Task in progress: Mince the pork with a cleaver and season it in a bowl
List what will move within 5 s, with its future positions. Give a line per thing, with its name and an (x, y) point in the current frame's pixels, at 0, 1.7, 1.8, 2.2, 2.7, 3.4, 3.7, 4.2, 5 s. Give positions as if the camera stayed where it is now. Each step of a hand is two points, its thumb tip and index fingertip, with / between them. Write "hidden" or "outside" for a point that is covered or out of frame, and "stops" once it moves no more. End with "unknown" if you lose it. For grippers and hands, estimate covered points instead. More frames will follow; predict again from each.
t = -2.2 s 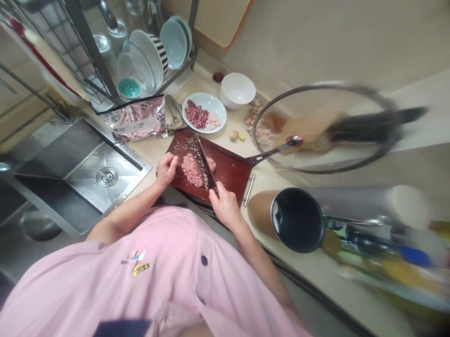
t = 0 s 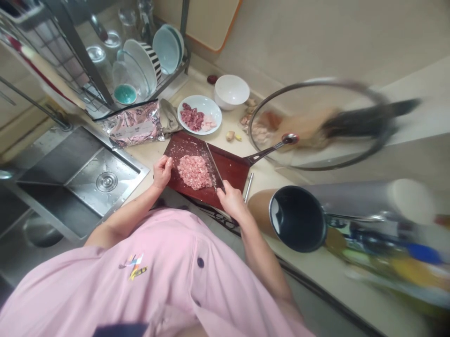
steel cleaver with black handle: (215, 168) hidden (220, 170) (229, 199) (209, 165) (201, 164) (198, 162) (207, 162) (209, 159)
left hand: (171, 159)/(171, 169) (171, 158)/(171, 168) (171, 158)/(171, 168) (172, 157)/(171, 167) (171, 157)/(171, 168) (171, 159)/(171, 169) (171, 159)/(171, 169) (182, 166)/(184, 167) (187, 170)/(190, 166)

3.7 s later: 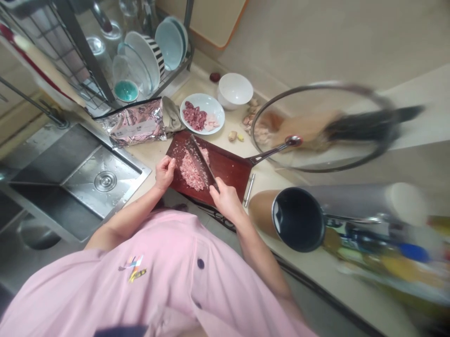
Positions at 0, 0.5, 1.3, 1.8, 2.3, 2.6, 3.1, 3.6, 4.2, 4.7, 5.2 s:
steel cleaver with black handle: (201, 163) (211, 163) (212, 160) (213, 161) (202, 163) (201, 160) (205, 164) (225, 176) (228, 175) (228, 174) (221, 165)
pile of minced pork: (193, 170) (193, 170) (201, 169) (201, 169) (196, 171) (196, 171) (196, 171) (199, 167) (201, 170) (199, 173) (203, 175)
left hand: (174, 160)/(173, 170) (185, 167)/(187, 168) (190, 171)/(193, 167) (195, 170)/(191, 170) (187, 168)/(185, 171) (185, 170)/(181, 175) (180, 163)/(183, 161) (188, 151)/(190, 154) (215, 168)/(212, 168) (205, 148)/(200, 149) (194, 179)/(195, 175)
right hand: (210, 186)/(209, 181) (216, 182)/(215, 178) (218, 181)/(216, 177) (218, 180)/(218, 176) (212, 182)/(210, 178) (211, 182)/(208, 175) (215, 184)/(212, 180) (227, 197)/(225, 194) (228, 196)/(227, 192) (227, 196)/(228, 191) (224, 193)/(222, 190)

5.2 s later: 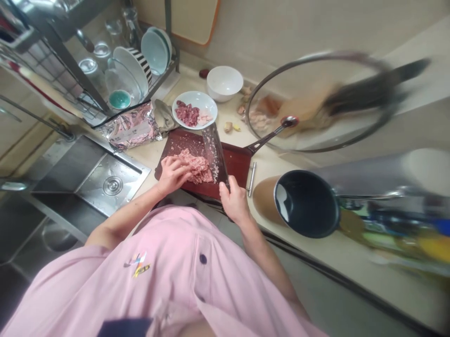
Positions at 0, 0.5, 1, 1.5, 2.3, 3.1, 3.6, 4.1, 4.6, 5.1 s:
steel cleaver with black handle: (215, 157) (194, 165) (188, 168) (182, 170) (194, 164) (193, 164) (209, 159) (218, 157) (205, 157) (203, 161)
left hand: (190, 174)/(191, 170) (169, 157)/(170, 166) (163, 158)/(167, 168) (161, 159)/(164, 169) (162, 158)/(166, 169) (163, 158)/(166, 169) (164, 158)/(167, 168) (164, 158)/(167, 168) (164, 158)/(167, 168) (168, 158)/(169, 168)
right hand: (220, 184)/(219, 181) (207, 184)/(205, 179) (203, 187)/(202, 182) (200, 191)/(199, 189) (208, 184)/(207, 180) (208, 184)/(206, 180) (219, 179)/(219, 175) (222, 179)/(222, 176) (212, 178)/(212, 176) (211, 181)/(211, 182)

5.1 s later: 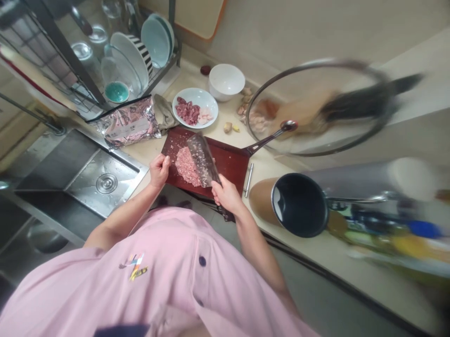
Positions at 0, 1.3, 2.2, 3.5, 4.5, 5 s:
steel cleaver with black handle: (204, 162) (218, 155) (192, 157) (203, 156) (214, 149) (215, 152)
pile of minced pork: (188, 167) (202, 154) (191, 158) stops
left hand: (168, 157)/(168, 168) (198, 169)/(205, 163) (169, 160)/(170, 158) (166, 156)/(168, 156) stops
right hand: (211, 182)/(211, 183) (218, 179)/(218, 180) (205, 178)/(203, 173) (214, 173)/(213, 171) (219, 170)/(218, 169) (219, 172)/(219, 169)

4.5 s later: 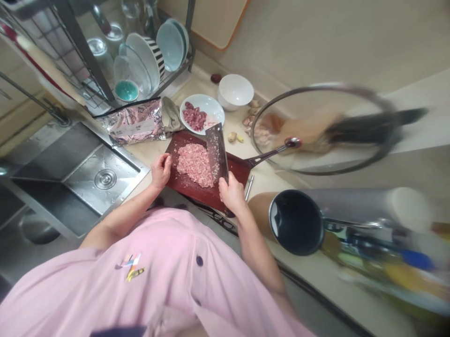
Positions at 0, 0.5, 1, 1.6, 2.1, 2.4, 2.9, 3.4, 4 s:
steel cleaver with black handle: (217, 156) (217, 159) (219, 160) (232, 169) (232, 172) (232, 172) (224, 163) (205, 169) (200, 167)
pile of minced pork: (195, 164) (195, 164) (195, 164) (204, 167) (210, 169) (203, 168) (205, 170) (197, 169) (197, 169)
left hand: (169, 158)/(170, 158) (169, 158)/(170, 158) (169, 158)/(171, 158) (202, 145)/(197, 144) (193, 163)/(200, 155) (184, 155)/(190, 153) (193, 165)/(191, 164) (171, 158)/(172, 158) (170, 159)/(172, 159)
right hand: (220, 178)/(219, 176) (220, 179)/(220, 176) (222, 179)/(222, 177) (229, 190)/(229, 186) (228, 192)/(232, 188) (229, 193)/(231, 189) (225, 191)/(224, 182) (212, 192)/(211, 184) (206, 191)/(204, 183)

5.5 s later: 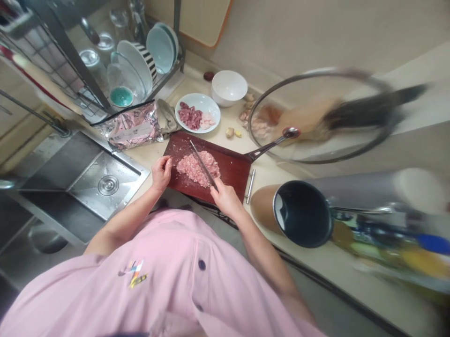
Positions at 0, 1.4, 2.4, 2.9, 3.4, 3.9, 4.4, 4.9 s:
steel cleaver with black handle: (203, 166) (219, 163) (216, 166) (229, 193) (205, 161) (204, 157) (200, 159) (199, 161)
right hand: (214, 188)/(211, 181) (223, 184)/(222, 181) (219, 186)/(221, 187) (227, 213)/(229, 219) (212, 186)/(212, 186) (211, 182)/(210, 181) (209, 182)/(207, 179) (208, 183)/(206, 180)

